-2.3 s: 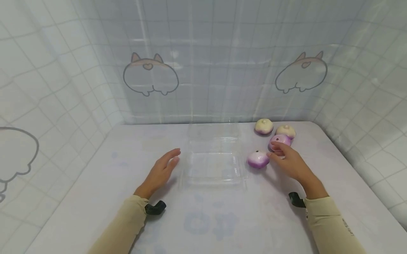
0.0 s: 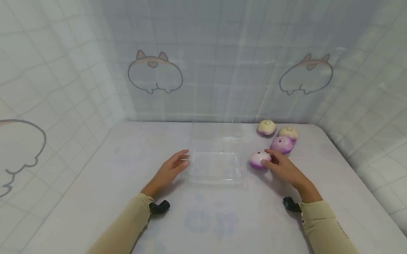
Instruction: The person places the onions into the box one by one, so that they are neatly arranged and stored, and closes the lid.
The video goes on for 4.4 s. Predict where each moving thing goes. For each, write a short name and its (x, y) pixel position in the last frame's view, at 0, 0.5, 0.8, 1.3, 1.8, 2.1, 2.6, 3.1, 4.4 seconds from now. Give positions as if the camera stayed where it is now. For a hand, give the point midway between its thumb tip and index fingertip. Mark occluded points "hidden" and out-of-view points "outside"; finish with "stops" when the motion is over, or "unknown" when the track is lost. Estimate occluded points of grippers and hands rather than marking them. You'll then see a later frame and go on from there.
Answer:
purple onion with whitish underside: (260, 160) (259, 160) (262, 156) (264, 157) (262, 157) (263, 157) (264, 157) (267, 155) (263, 152)
right hand: (260, 158) (259, 159) (262, 155) (262, 154) (261, 154) (261, 153) (262, 152) (266, 147) (262, 145)

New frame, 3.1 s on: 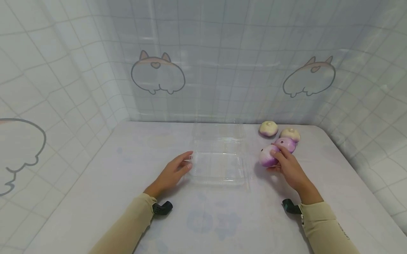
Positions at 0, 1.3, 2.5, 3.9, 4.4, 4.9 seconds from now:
purple onion with whitish underside: (269, 156) (265, 153) (248, 139) (223, 137) (218, 139) (212, 142)
right hand: (268, 148) (264, 146) (243, 130) (215, 131) (209, 137) (204, 140)

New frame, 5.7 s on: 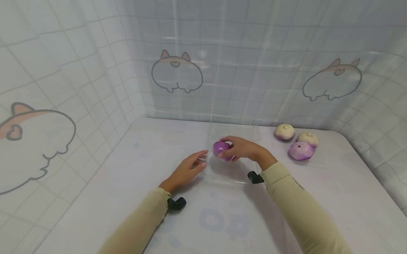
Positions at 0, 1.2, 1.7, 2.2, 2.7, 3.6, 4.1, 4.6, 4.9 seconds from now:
right hand: (214, 149) (213, 152) (214, 152) (216, 153) (217, 152) (232, 149) (242, 149) (263, 146) (275, 147)

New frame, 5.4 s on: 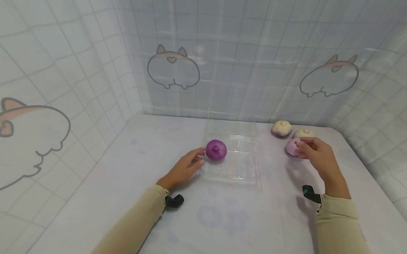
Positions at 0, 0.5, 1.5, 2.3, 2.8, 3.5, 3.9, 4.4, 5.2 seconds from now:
deep purple onion with lilac underside: (297, 147) (297, 147) (298, 147) (298, 146) (299, 146) (296, 143) (289, 142) (282, 141) (264, 142)
right hand: (297, 142) (309, 144) (304, 147) (301, 145) (300, 145) (299, 143) (292, 139) (286, 137) (262, 136)

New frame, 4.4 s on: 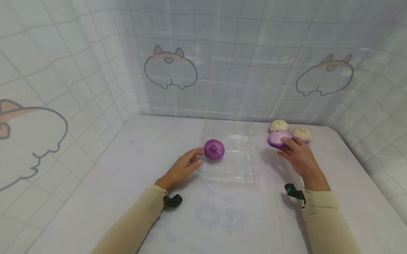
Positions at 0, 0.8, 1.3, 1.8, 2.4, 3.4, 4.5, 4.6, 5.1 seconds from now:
deep purple onion with lilac underside: (279, 140) (261, 141) (260, 141) (259, 142) (254, 144) (239, 153) (225, 158) stops
right hand: (282, 136) (259, 135) (257, 135) (255, 136) (249, 138) (232, 148) (215, 154) stops

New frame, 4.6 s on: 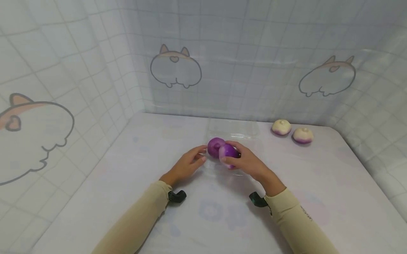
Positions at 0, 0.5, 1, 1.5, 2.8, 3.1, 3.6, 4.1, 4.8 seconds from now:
deep purple onion with lilac underside: (229, 156) (227, 156) (225, 158) (223, 159) (220, 159) (219, 159) (218, 159) (217, 159) (215, 159)
right hand: (219, 151) (218, 152) (216, 156) (218, 154) (216, 158) stops

